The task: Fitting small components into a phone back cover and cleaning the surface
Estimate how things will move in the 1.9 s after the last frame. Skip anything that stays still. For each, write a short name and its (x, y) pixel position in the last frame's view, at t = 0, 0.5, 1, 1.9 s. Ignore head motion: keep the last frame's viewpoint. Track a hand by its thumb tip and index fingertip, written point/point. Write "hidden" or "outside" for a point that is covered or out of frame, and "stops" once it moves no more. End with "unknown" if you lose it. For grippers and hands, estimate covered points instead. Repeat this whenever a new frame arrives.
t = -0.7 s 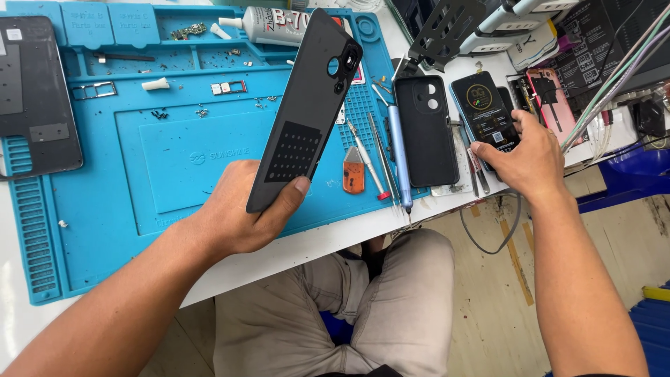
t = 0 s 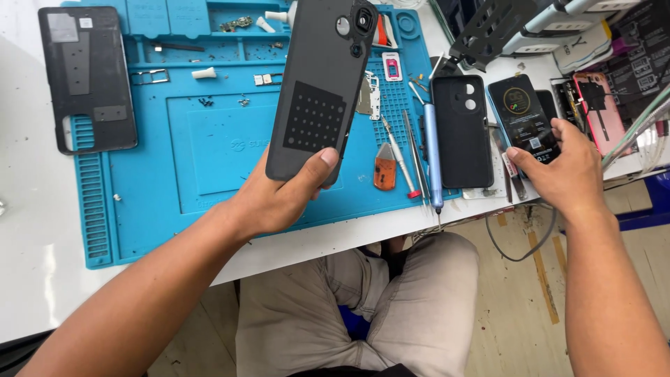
dark gray phone back cover with camera lenses: (320, 92) (318, 82) (322, 78) (323, 76)
left hand: (333, 152)/(321, 182) (329, 146)/(321, 176) (330, 137)/(330, 182) (325, 128)/(319, 144)
right hand: (512, 151)/(556, 121) (523, 140)/(562, 116) (356, 151)/(351, 144) (327, 131)/(336, 139)

